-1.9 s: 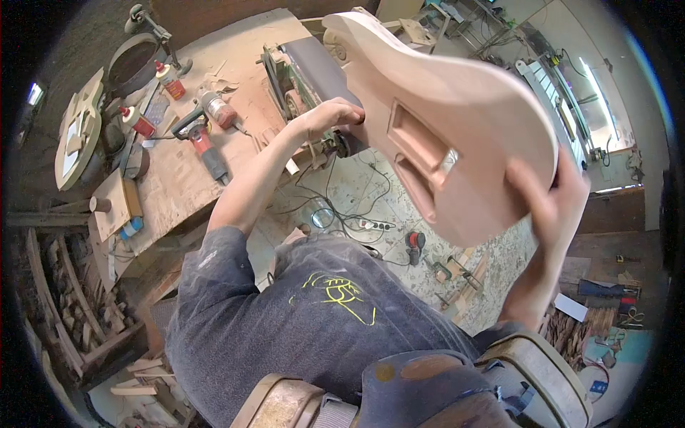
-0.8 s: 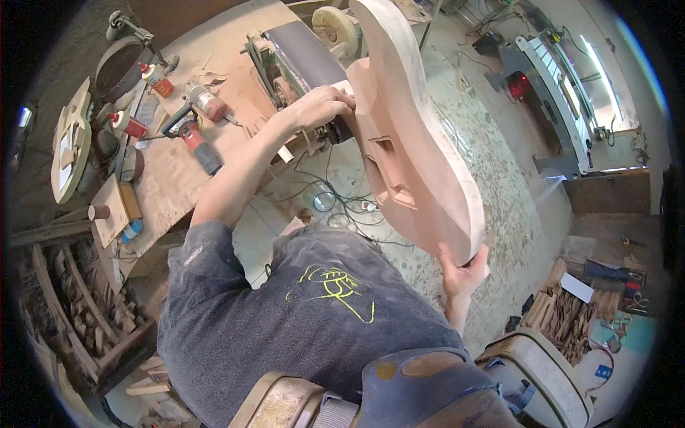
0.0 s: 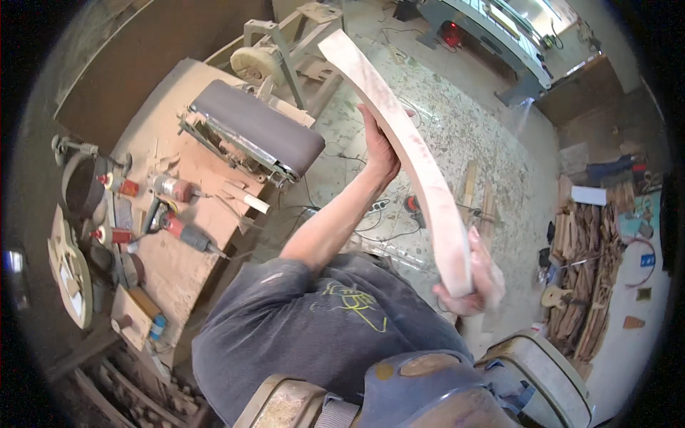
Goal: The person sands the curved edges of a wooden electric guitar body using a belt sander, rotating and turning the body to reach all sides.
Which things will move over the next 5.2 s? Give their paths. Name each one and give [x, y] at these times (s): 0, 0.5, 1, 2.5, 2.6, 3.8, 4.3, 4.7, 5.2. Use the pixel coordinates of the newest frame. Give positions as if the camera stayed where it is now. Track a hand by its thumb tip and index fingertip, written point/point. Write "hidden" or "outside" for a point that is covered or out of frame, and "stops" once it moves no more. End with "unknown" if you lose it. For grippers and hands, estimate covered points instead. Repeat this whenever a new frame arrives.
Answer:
unfinished wooden electric guitar body: [412, 160] [424, 164] [420, 153] [380, 165] [382, 164] [364, 63] [316, 27] [301, 25] [405, 128]
left hand: [362, 107]/[405, 107] [429, 91]/[434, 90] [318, 24]/[344, 57] [338, 116]/[321, 108] [337, 115]/[321, 108] [249, 49]/[266, 68] [224, 52]/[252, 59] [217, 60]/[244, 61] [269, 71]/[291, 82]
right hand: [441, 296]/[477, 255] [464, 240]/[447, 219] [484, 242]/[490, 208] [421, 227]/[431, 208] [427, 227]/[437, 208] outside outside outside [518, 168]/[512, 122]

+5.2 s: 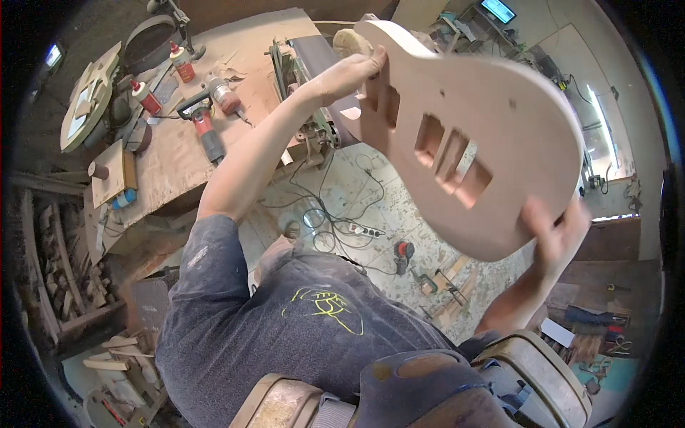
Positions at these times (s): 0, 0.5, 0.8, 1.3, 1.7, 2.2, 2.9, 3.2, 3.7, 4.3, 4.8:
unfinished wooden electric guitar body: [455, 141] [395, 167] [399, 141] [408, 180] [428, 181] [399, 137] [400, 151] [405, 169] [439, 173] [459, 108] [445, 62]
left hand: [381, 47]/[384, 70] [395, 102]/[388, 105] [402, 77]/[388, 82] [411, 115]/[392, 119] [410, 93]/[395, 100] [392, 64]/[377, 66] [397, 82]/[381, 84] [401, 100]/[387, 95] [409, 83]/[388, 85] [393, 50]/[390, 55] [371, 28]/[373, 51]
right hand: [531, 199]/[536, 175] [391, 245]/[404, 237] [391, 226]/[404, 216] [406, 260]/[420, 251] [441, 265]/[453, 256] [397, 222]/[408, 215] [398, 233]/[410, 225] [406, 253]/[420, 244] [468, 253]/[485, 244] [551, 89]/[549, 99] outside

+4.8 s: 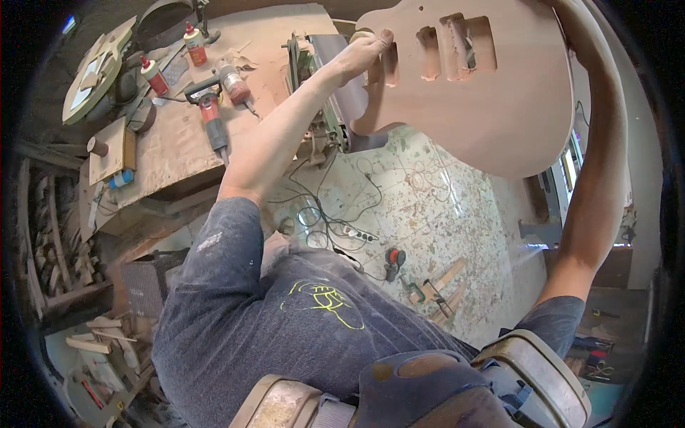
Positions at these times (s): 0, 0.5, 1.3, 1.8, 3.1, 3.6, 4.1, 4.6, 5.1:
unfinished wooden electric guitar body: [458, 73] [440, 43] [492, 151] [493, 162] [474, 177] [490, 135] [421, 128] [399, 130] [395, 114]
left hand: [386, 33]/[384, 56] [385, 37]/[391, 61] [478, 157]/[482, 170] [485, 175]/[488, 184] [466, 170]/[470, 183] [478, 118]/[498, 145] [389, 10]/[392, 21] [382, 21]/[387, 35] [397, 10]/[388, 28]
right hand: outside outside [534, 206]/[516, 198] [472, 251]/[523, 229] [469, 254]/[427, 232] [437, 248]/[419, 218] [390, 229]/[412, 219] [359, 209]/[374, 203] [349, 181]/[365, 175]

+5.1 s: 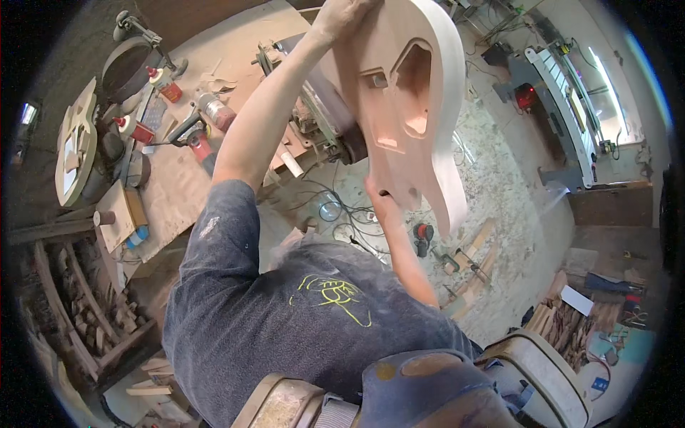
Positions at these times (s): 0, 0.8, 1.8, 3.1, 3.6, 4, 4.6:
unfinished wooden electric guitar body: [401, 107] [430, 139] [436, 118] [415, 130] [433, 139] [440, 113] [422, 81]
left hand: outside/[371, 12] [349, 22]/[378, 27] [326, 16]/[356, 17] [372, 16]/[372, 30] [340, 15]/[370, 12] [328, 22]/[359, 22] outside
right hand: [367, 182]/[382, 172] [410, 241]/[428, 220] [443, 233]/[455, 218] [380, 207]/[396, 195] [422, 237]/[440, 213] [460, 249]/[483, 221] [519, 204]/[540, 179]

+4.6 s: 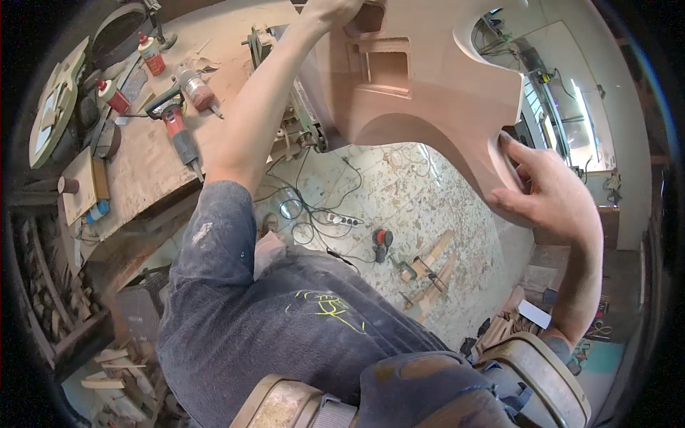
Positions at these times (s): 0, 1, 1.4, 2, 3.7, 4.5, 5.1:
unfinished wooden electric guitar body: [412, 75] [395, 52] [391, 32] [371, 18] [397, 45] [455, 93] [456, 214]
left hand: outside outside/[345, 15] [315, 3]/[333, 16] outside/[315, 18] outside/[345, 14] [398, 61]/[388, 86] [463, 165]/[449, 173]
right hand: [497, 192]/[515, 174] [513, 29]/[529, 23] outside outside outside outside/[566, 1] [487, 230]/[474, 220]

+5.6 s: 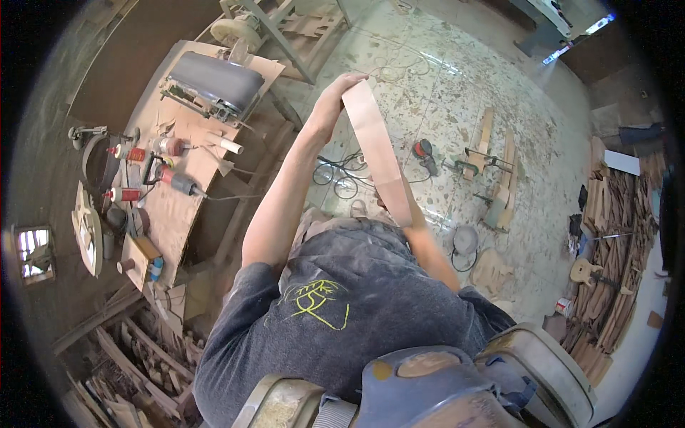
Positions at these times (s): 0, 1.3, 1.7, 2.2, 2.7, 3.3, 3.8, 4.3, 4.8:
unfinished wooden electric guitar body: [377, 150] [356, 141] [369, 131] [351, 102] [340, 105] [338, 135] [352, 159] [366, 138] [366, 142]
left hand: [351, 77]/[369, 76] [322, 96]/[327, 89] [303, 96]/[338, 97] [311, 73]/[348, 69] [200, 79]/[249, 43] [250, 46]/[281, 53] [295, 78]/[329, 81] [285, 63]/[322, 62] [324, 107]/[336, 109]
right hand: [394, 157]/[375, 155] [398, 141]/[410, 128] [430, 149]/[421, 139] [389, 177]/[366, 177] [424, 155]/[420, 140] [384, 193]/[382, 177] [384, 217]/[379, 211] [420, 181]/[415, 172] [426, 174]/[410, 166]

